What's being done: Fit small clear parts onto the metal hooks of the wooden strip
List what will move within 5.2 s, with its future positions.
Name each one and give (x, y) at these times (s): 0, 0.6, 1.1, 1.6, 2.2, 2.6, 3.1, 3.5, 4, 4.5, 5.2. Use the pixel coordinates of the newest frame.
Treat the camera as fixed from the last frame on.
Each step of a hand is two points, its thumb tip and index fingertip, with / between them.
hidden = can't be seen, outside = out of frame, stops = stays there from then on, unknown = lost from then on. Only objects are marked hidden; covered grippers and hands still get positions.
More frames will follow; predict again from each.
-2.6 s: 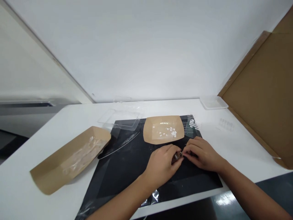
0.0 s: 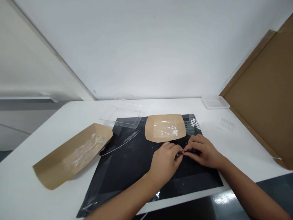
left hand: (180, 154)/(182, 154) (180, 155)/(181, 154) (180, 154)/(180, 155) (180, 154)/(180, 156) (179, 154)/(180, 155) (179, 154)/(180, 156) (177, 154)/(180, 156) (177, 154)/(180, 156) (177, 154)/(179, 156) (179, 154)/(180, 156) (179, 146)/(179, 150)
right hand: (185, 153)/(184, 151) (185, 153)/(183, 151) (184, 153)/(183, 152) (184, 153)/(183, 152) (185, 152)/(184, 152) (184, 152)/(185, 152) (184, 152)/(186, 154) (183, 153)/(185, 153) (184, 152)/(185, 153) (184, 152)/(185, 153) (187, 142)/(190, 143)

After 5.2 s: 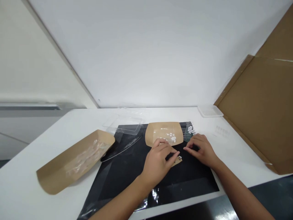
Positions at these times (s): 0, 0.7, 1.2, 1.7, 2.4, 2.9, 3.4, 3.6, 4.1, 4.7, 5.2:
small metal hook piece: (180, 158) (180, 158) (180, 158) (181, 158) (176, 147) (176, 150) (174, 152) (174, 152) (175, 148) stops
left hand: (178, 151)/(177, 155) (158, 142)/(165, 125) (162, 142)/(172, 131) (174, 153)/(178, 149) (174, 150)/(178, 147) (174, 152)/(177, 151) (173, 152)/(175, 153) (173, 151)/(174, 153) (173, 148)/(175, 149) stops
right hand: (185, 148)/(188, 149) (193, 144)/(184, 139) (182, 161)/(181, 156) (181, 158)/(182, 159) (177, 149)/(176, 149) (178, 151)/(177, 153) (175, 153)/(175, 154) (175, 154)/(175, 154) (177, 150)/(175, 149) (175, 153)/(175, 151) (174, 153)/(175, 152)

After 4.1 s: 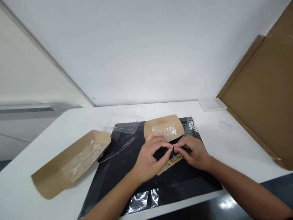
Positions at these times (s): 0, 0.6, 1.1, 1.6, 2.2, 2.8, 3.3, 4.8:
left hand: (171, 148)/(174, 149) (170, 147)/(172, 149) (171, 147)/(172, 149) (170, 147)/(172, 150) (170, 150)/(171, 153) (172, 150)/(174, 151) (172, 149)/(175, 149) (172, 155)/(176, 154)
right hand: (175, 150)/(174, 148) (173, 152)/(174, 150) (173, 153)/(174, 151) (172, 154)/(173, 151) (174, 153)/(174, 154) (175, 152)/(175, 154) (176, 150)/(176, 152) (176, 155)/(178, 155)

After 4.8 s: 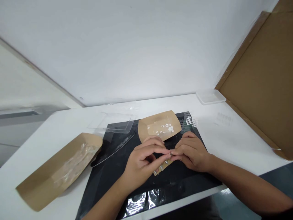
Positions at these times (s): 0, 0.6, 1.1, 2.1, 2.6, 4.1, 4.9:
left hand: (167, 156)/(171, 155) (168, 157)/(172, 157) (168, 157)/(171, 157) (169, 155)/(170, 152) (168, 152)/(169, 152) (169, 148)/(171, 151) (167, 149)/(168, 150)
right hand: (172, 156)/(174, 155) (172, 159)/(173, 156) (171, 160)/(173, 157) (174, 148)/(174, 151) (174, 148)/(172, 151) (172, 147)/(173, 150) (172, 147)/(174, 149)

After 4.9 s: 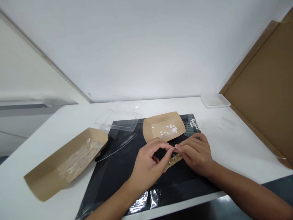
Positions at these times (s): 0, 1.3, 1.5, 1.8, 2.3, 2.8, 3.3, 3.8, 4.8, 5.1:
small metal hook piece: (174, 149) (172, 151) (172, 151) (173, 153) (173, 155) (172, 155) (174, 155) (175, 154) stops
left hand: (173, 149)/(173, 150) (171, 152)/(172, 153) (171, 152)/(172, 152) (172, 153)/(173, 153) (171, 154)/(174, 155) (171, 154)/(173, 156) (173, 153)/(173, 155) (175, 154)/(176, 154) (177, 157)/(175, 160) (175, 156)/(175, 155)
right hand: (177, 147)/(179, 150) (178, 155)/(174, 155) (179, 152)/(177, 157) (177, 153)/(177, 159) (178, 157)/(178, 163) (177, 156)/(179, 162) (174, 158)/(180, 159) (175, 156)/(181, 160) (180, 158)/(179, 164) (178, 157)/(181, 163)

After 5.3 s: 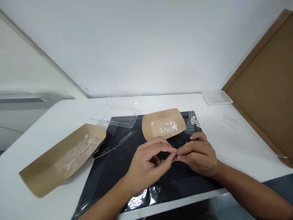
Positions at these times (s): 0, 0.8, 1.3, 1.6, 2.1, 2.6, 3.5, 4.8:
small metal hook piece: (176, 153) (176, 162) (177, 163) (177, 162) (178, 160) (178, 163) (176, 150) (174, 147)
left hand: (173, 154)/(178, 153) (174, 164)/(178, 161) (173, 164)/(178, 162) (173, 165)/(177, 162) (171, 162)/(176, 160) (171, 163)/(176, 162) (172, 152)/(176, 152) (171, 151)/(174, 150)
right hand: (179, 155)/(182, 161) (177, 167)/(183, 168) (177, 168)/(184, 169) (178, 169)/(183, 170) (178, 167)/(184, 166) (179, 175)/(186, 166) (177, 153)/(176, 150) (174, 150)/(176, 150)

